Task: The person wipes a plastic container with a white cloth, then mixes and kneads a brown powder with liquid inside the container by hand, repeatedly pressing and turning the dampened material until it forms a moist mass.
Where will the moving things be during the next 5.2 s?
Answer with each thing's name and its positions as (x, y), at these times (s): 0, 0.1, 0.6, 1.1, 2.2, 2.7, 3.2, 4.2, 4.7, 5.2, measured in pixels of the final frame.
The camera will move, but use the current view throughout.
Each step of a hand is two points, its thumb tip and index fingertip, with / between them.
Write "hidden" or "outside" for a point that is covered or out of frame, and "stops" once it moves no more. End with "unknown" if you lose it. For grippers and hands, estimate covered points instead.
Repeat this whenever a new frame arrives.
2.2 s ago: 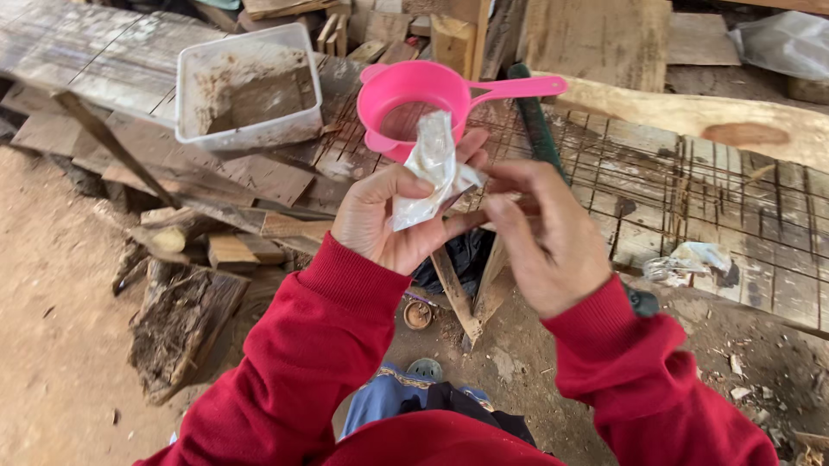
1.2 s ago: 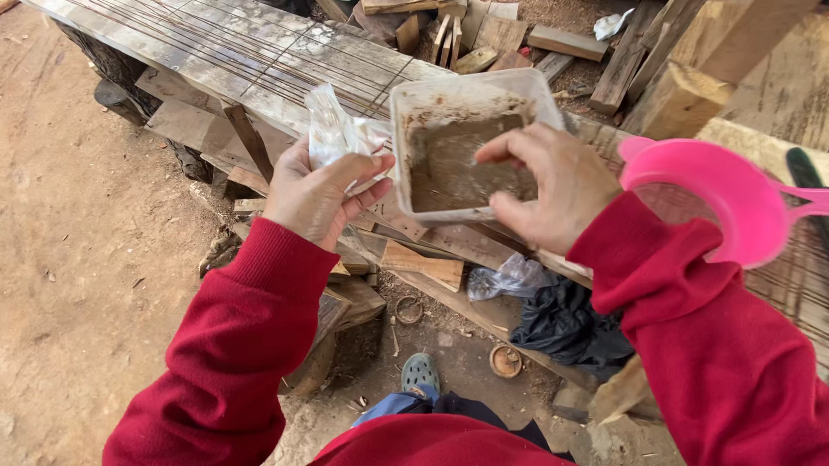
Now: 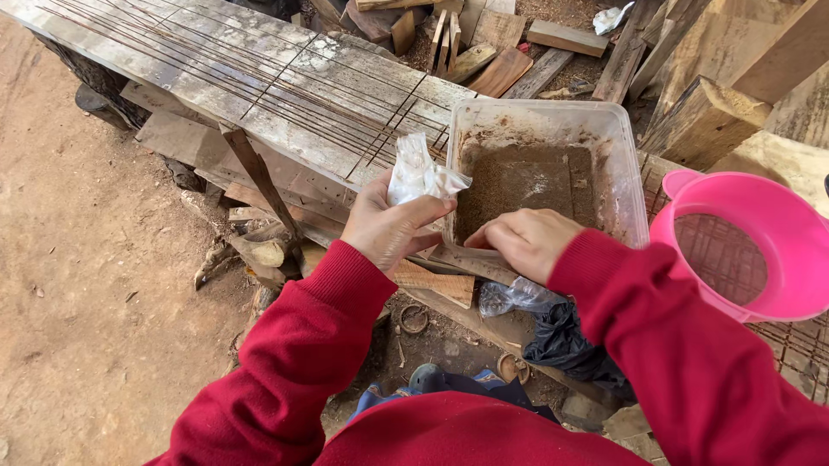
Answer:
small plastic bag of white paste: (424, 175) (428, 175) (462, 159) (546, 156) (552, 115) (513, 143) (527, 154) (580, 149) (558, 169) (555, 183)
left hand: (446, 203)/(435, 175) (447, 206)/(437, 180) (481, 185)/(464, 164) (531, 179)/(549, 184) (548, 160)/(544, 150) (532, 176)/(528, 162) (545, 159)/(554, 150) (577, 175)/(570, 171) (571, 190)/(573, 185) (581, 208)/(576, 242)
right hand: (495, 230)/(481, 242) (504, 213)/(487, 210) (542, 165)/(522, 163) (596, 147)/(590, 146) (626, 116)/(643, 108) (561, 174)/(586, 160) (575, 176)/(559, 180) (607, 175)/(572, 165) (595, 195)/(571, 200) (593, 203)/(588, 219)

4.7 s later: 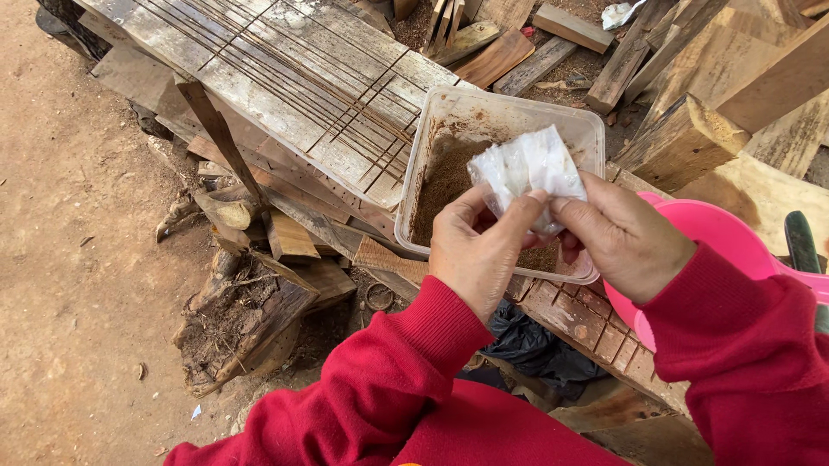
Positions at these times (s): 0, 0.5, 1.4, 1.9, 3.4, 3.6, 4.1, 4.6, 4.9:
small plastic bag of white paste: (527, 172) (524, 186) (529, 183) (537, 180) (496, 156) (501, 161) (495, 162) (492, 176) (489, 163)
left hand: (535, 197)/(540, 191) (542, 216)/(535, 248) (534, 223)/(563, 242) (552, 199)/(538, 158) (495, 145)/(477, 135) (493, 143)/(479, 135) (491, 140)/(472, 140) (495, 167)/(485, 162) (488, 163)/(471, 152)
right hand: (560, 204)/(538, 205) (558, 210)/(553, 225) (555, 219)/(568, 237) (556, 193)/(579, 202) (510, 141)/(503, 117) (514, 131)/(519, 124) (507, 143)/(495, 127) (503, 146)/(503, 146) (500, 160)/(502, 123)

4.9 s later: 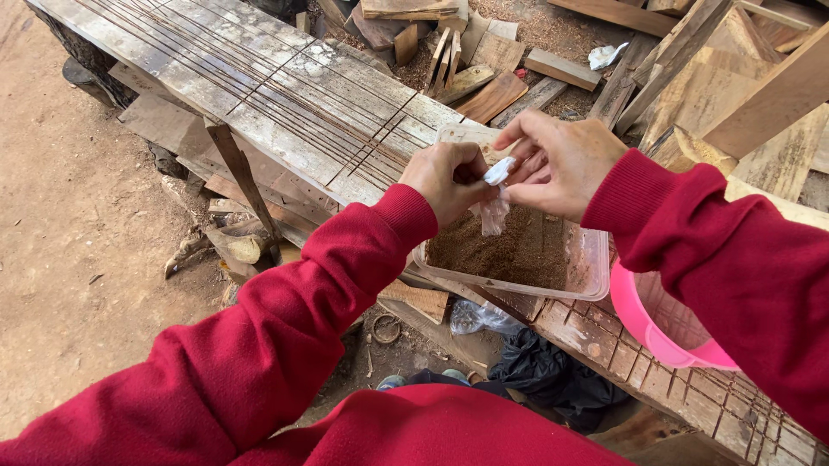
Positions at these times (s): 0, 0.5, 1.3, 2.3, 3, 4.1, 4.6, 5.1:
small plastic bag of white paste: (496, 192) (501, 191) (499, 190) (492, 180) (498, 175) (524, 180) (518, 182) (528, 182)
left hand: (495, 192)/(479, 183) (495, 186)/(480, 186) (499, 184)/(485, 172) (493, 179)/(475, 170) (503, 165)/(483, 157) (451, 164)/(454, 162) (438, 184)/(441, 178) (441, 191)/(444, 183)
right hand: (507, 189)/(507, 155) (499, 195)/(510, 174) (508, 178)/(509, 145) (490, 194)/(492, 177) (500, 187)/(498, 166) (516, 198)/(518, 184) (512, 196)/(513, 183) (520, 191)/(528, 183)

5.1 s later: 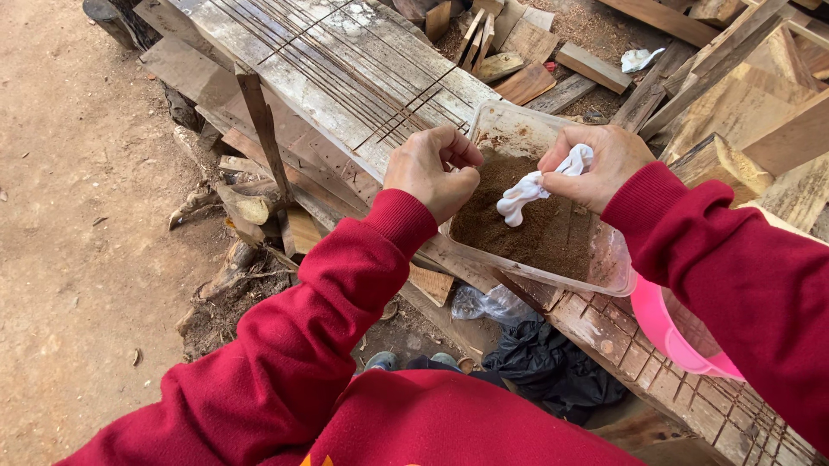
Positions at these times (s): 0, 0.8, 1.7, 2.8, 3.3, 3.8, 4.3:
right hand: (545, 181)/(554, 175) (550, 173)/(553, 165) (547, 176)/(548, 163) (543, 180)/(551, 171) (538, 174)/(541, 170) stops

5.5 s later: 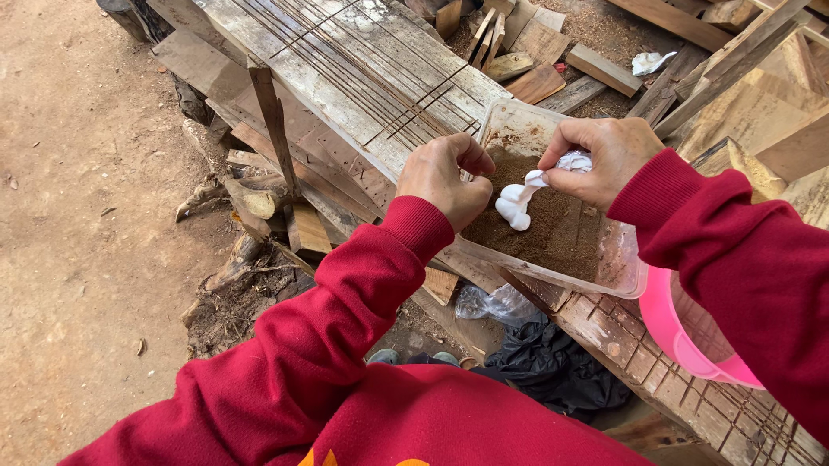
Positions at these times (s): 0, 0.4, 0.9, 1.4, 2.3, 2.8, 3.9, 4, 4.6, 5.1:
small plastic bag of white paste: (560, 167) (556, 172) (562, 155) (558, 167) (550, 178) (547, 171) (553, 168) (555, 164) (557, 186) (564, 177)
right hand: (552, 175)/(551, 165) (548, 180)/(556, 164) (553, 165)/(552, 158) (553, 175)/(553, 163) (543, 190)/(547, 177) (534, 189)/(531, 178) (541, 183)/(545, 170) (542, 180)/(544, 167) (560, 185)/(558, 179) (565, 176)/(567, 163)

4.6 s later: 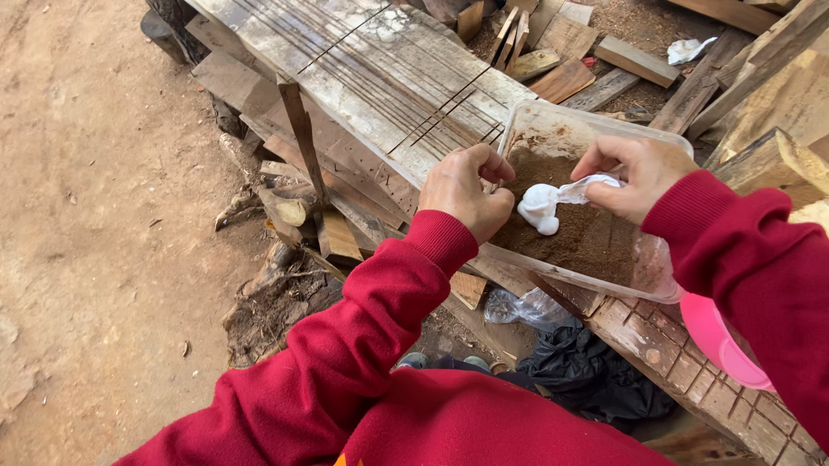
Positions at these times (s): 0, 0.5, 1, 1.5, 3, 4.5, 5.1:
small plastic bag of white paste: (586, 188) (593, 179) (597, 173) (676, 155) outside stops
left hand: (498, 192)/(501, 178) (495, 197)/(496, 181) (485, 198)/(487, 184) (485, 192)/(485, 176) (585, 327)/(609, 300) (595, 336)/(625, 310) (484, 188)/(478, 173)
right hand: (590, 185)/(588, 178) (595, 176)/(597, 162) (612, 159)/(607, 155) (688, 158)/(672, 151) outside (658, 420)/(633, 406) (615, 246)/(603, 252)

